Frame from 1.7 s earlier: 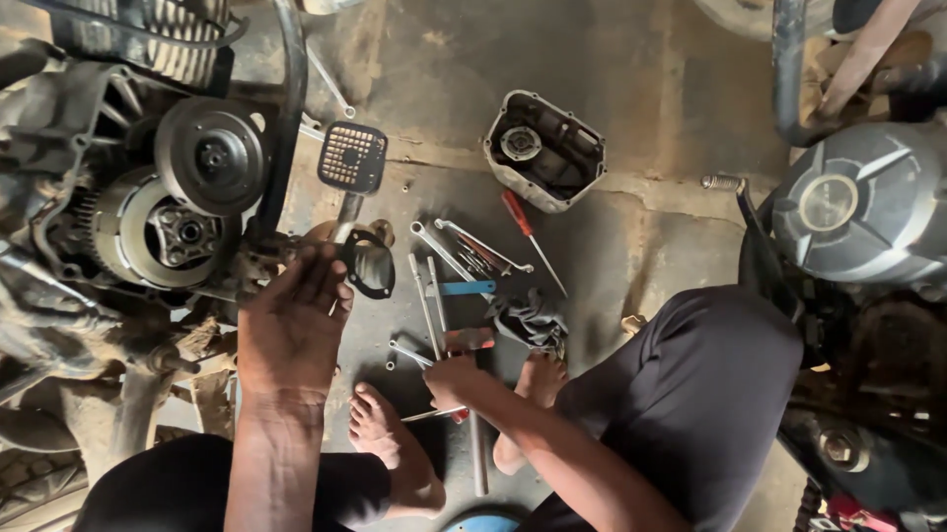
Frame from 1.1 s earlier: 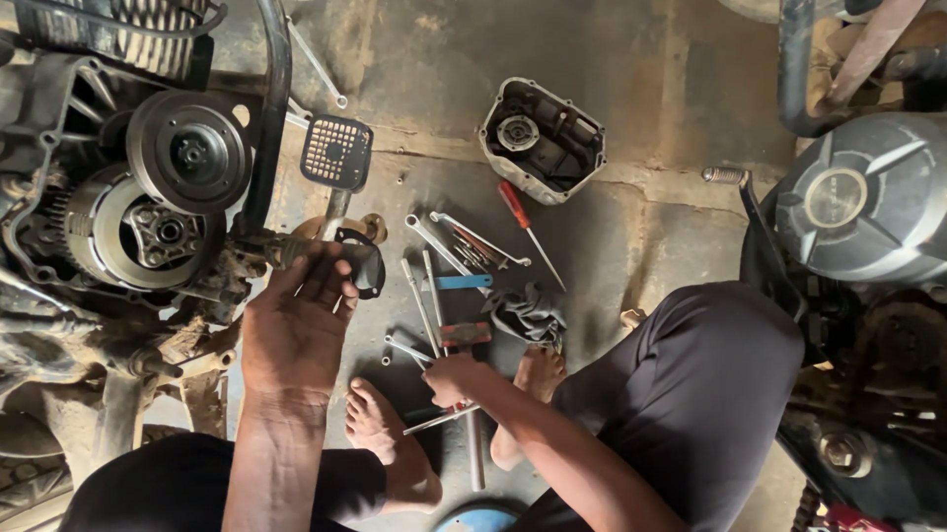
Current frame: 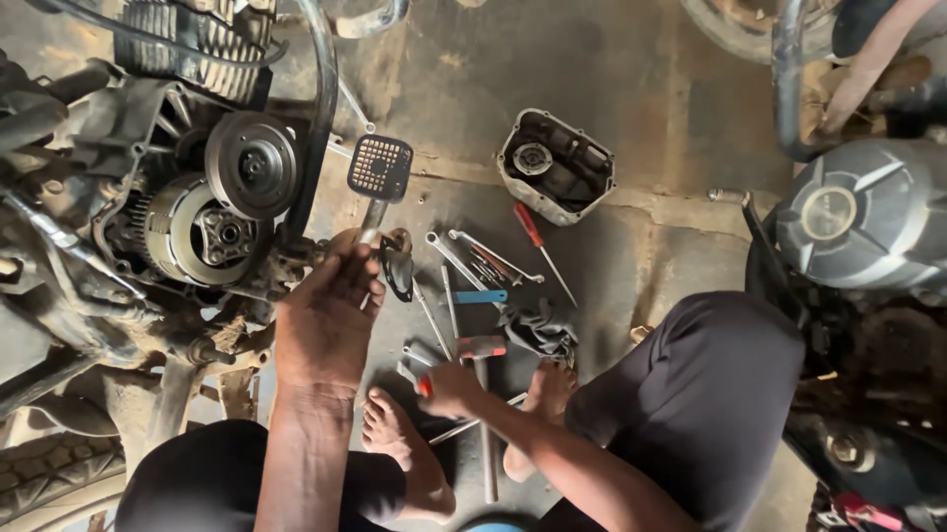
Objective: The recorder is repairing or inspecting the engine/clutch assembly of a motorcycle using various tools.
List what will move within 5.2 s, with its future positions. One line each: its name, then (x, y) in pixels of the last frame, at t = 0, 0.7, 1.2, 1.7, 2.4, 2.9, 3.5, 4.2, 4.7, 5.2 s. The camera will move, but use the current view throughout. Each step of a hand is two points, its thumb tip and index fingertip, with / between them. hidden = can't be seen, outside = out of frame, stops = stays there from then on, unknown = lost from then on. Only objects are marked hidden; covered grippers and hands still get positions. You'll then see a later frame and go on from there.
red-painted hammer with metal handle: (484, 383) (484, 383) (485, 399) (511, 389) (545, 274) (474, 353) (490, 288) (462, 101) (442, 104) (440, 106)
large screwdriver with translucent red handle: (426, 389) (454, 314) (374, 344) (381, 330) (359, 312) (405, 335) (412, 282) (235, 45) (263, 72) (248, 74)
left hand: (329, 261)/(345, 243) (437, 281)/(437, 270) (316, 266)/(331, 247) (306, 267)/(322, 251) (266, 266)/(290, 257) (331, 279)/(359, 273) (406, 313)/(396, 244) (289, 75)/(234, 32) (304, 96)/(247, 66) (290, 109)/(248, 68)
right hand: (427, 406)/(429, 395) (447, 341)/(432, 314) (466, 376)/(472, 358) (493, 381)/(502, 372) (514, 243)/(524, 235) (448, 343)/(400, 320) (453, 250)/(439, 249) (429, 54)/(430, 53) (407, 60)/(406, 62) (405, 69)/(405, 65)

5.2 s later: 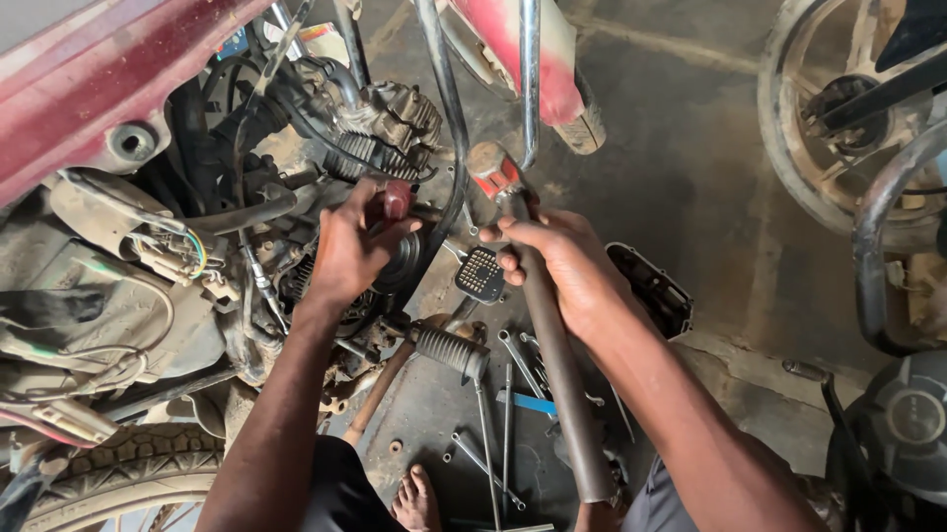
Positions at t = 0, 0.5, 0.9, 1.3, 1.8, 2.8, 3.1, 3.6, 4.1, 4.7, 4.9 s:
red-painted hammer with metal handle: (527, 254) (462, 236) (445, 241) (455, 229) (477, 221) (513, 173) (504, 171) (486, 171) (496, 184) (511, 150) (501, 173)
large screwdriver with translucent red handle: (394, 202) (385, 224) (369, 232) (374, 228) (394, 219) (400, 182) (409, 181) (413, 183) (421, 186) (424, 173) (423, 181)
left hand: (416, 229)/(395, 198) (399, 243)/(396, 219) (397, 249)/(397, 228) (392, 244)/(395, 217) (404, 233)/(405, 207) (410, 208)/(407, 183) (417, 203)/(405, 174) (414, 211)/(414, 179) (422, 199)/(420, 173) (417, 207)/(427, 170) (412, 213)/(424, 181)
right hand: (507, 227)/(507, 222) (433, 237)/(431, 206) (456, 256)/(404, 184) (467, 248)/(414, 178) (478, 239)/(438, 167) (502, 188)/(510, 117) (485, 183)/(503, 113) (479, 177)/(485, 111) (492, 207)/(471, 120) (505, 171)/(515, 90) (494, 191)/(480, 116)

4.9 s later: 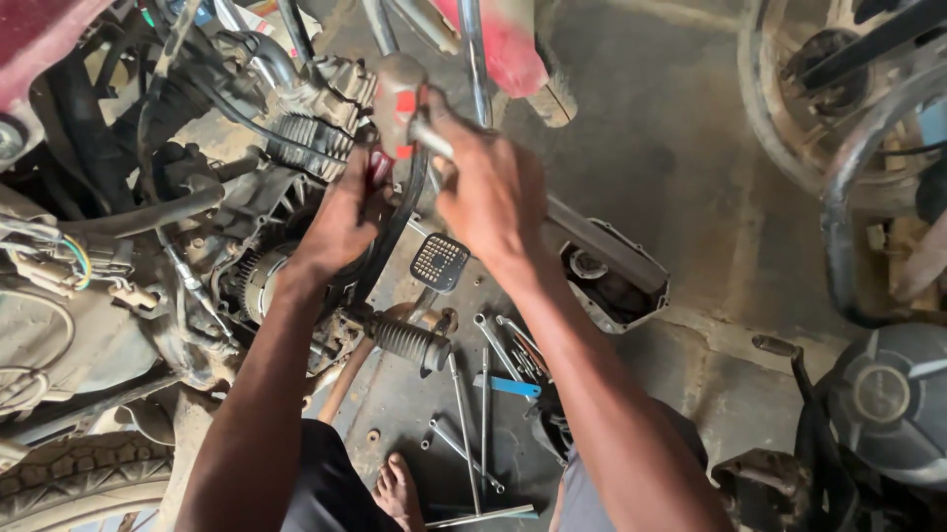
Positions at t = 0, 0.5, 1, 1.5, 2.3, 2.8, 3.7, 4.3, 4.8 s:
red-painted hammer with metal handle: (459, 160) (486, 130) (502, 129) (496, 131) (504, 162) (485, 172) (378, 225) (395, 220) (403, 192)
large screwdriver with translucent red handle: (379, 168) (385, 158) (391, 160) (396, 163) (329, 179) (336, 196) (336, 216) (341, 210) (331, 196)
left hand: (369, 204)/(380, 168) (375, 184)/(386, 167) (383, 188)/(390, 158) (390, 186)/(398, 159) (356, 199)/(341, 175) (352, 231)/(343, 200) (340, 245)/(341, 197) (355, 234)/(345, 198) (357, 225)/(332, 203)
right hand: (452, 180)/(430, 93) (472, 131)/(476, 68) (484, 135)/(492, 60) (483, 142)/(480, 71) (478, 179)/(507, 79) (458, 197)/(483, 94) (402, 240)/(327, 171) (420, 252)/(355, 161) (407, 207)/(372, 124)

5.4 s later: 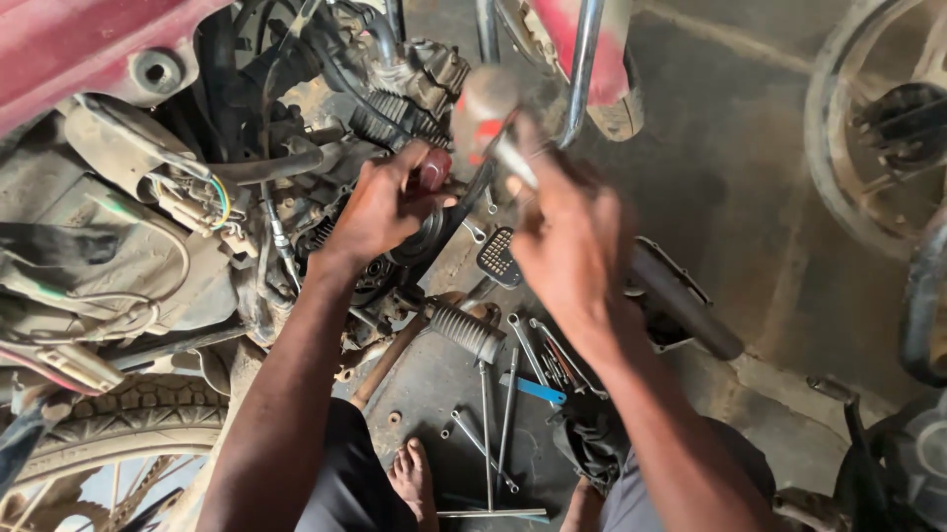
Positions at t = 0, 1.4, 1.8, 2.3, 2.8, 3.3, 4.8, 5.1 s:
red-painted hammer with metal handle: (540, 177) (564, 171) (607, 150) (538, 150) (540, 212) (612, 166) (585, 102) (561, 146)
large screwdriver with translucent red handle: (432, 168) (454, 161) (447, 158) (457, 158) (455, 152) (470, 154) stops
left hand: (445, 203)/(433, 169) (461, 196)/(450, 169) (455, 189)/(452, 159) (449, 187)/(459, 156) (451, 182)/(461, 149) (468, 180)/(478, 146) (475, 166)/(468, 142) (472, 170)/(469, 146)
right hand: (533, 205)/(529, 115) (548, 169)/(554, 104) (583, 152)/(622, 84) (536, 170)/(538, 110) (506, 204)/(500, 176) (585, 135)/(581, 148) (564, 95)/(565, 72) (547, 140)/(544, 125)

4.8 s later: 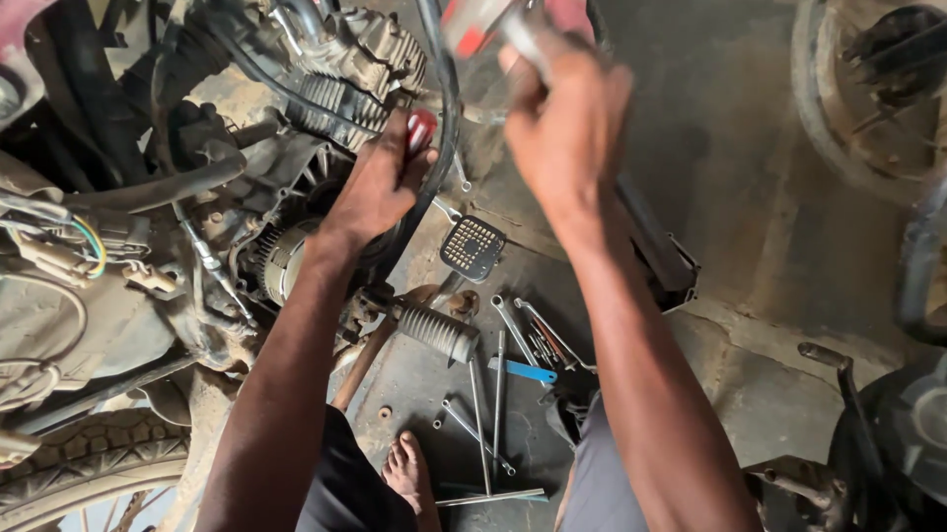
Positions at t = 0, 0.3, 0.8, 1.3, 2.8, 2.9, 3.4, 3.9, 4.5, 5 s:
red-painted hammer with metal handle: (540, 66) (520, 121) (517, 105) (525, 122) (608, 157) (604, 156) (545, 173) (481, 229) (465, 209) (485, 210)
large screwdriver with translucent red handle: (419, 133) (419, 140) (415, 129) (407, 134) (358, 185) (349, 180) (358, 177) (367, 206) (362, 186) (369, 188)
left hand: (430, 151)/(418, 123) (427, 156)/(420, 128) (424, 153)/(418, 128) (414, 156)/(414, 129) (380, 212)/(370, 174) (382, 207)/(364, 172) (377, 210)/(373, 164) (372, 237)/(379, 158) (361, 221)/(373, 160) (369, 225)/(378, 155)
right hand: (514, 60)/(511, 30) (503, 115)/(498, 97) (494, 101)/(488, 79) (500, 109)/(501, 96) (588, 130)/(578, 129) (582, 130)/(572, 129) (514, 172)/(517, 143) (469, 241)/(443, 194) (439, 209)/(430, 168) (452, 201)/(460, 149)

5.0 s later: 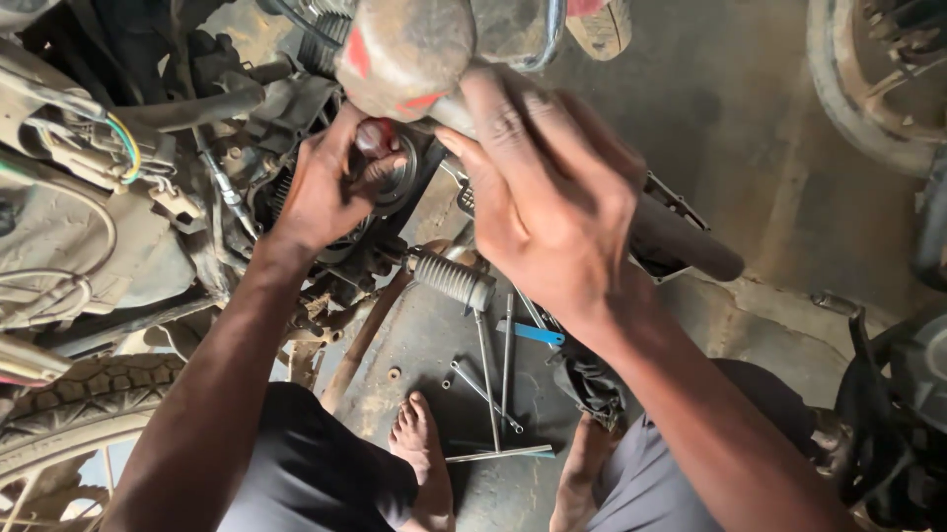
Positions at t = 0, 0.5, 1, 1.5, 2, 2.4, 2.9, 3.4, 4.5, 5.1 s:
red-painted hammer with metal handle: (496, 133) (463, 160) (447, 158) (541, 153) (445, 153) (448, 168) (654, 198) (545, 413) (512, 428) (512, 428)
large screwdriver with translucent red handle: (374, 139) (372, 160) (375, 157) (364, 130) (371, 146) (388, 161) (400, 238) (514, 371) (471, 308) (456, 297)
left hand: (373, 178)/(384, 104) (376, 177)/(371, 94) (370, 184)/(368, 90) (371, 174)/(370, 114) (374, 170)/(368, 111) (382, 199)/(386, 119) (429, 240)/(421, 215) (513, 329)/(527, 344) (460, 288)/(466, 268) (435, 279)/(442, 261)
right hand: (462, 128)/(474, 59) (444, 162)/(427, 107) (429, 161)/(419, 110) (505, 143)/(514, 94) (423, 159)/(409, 106) (417, 166)/(417, 117) (634, 165)/(636, 162) (564, 348)/(542, 346) (506, 395)/(495, 394) (522, 391)/(513, 386)

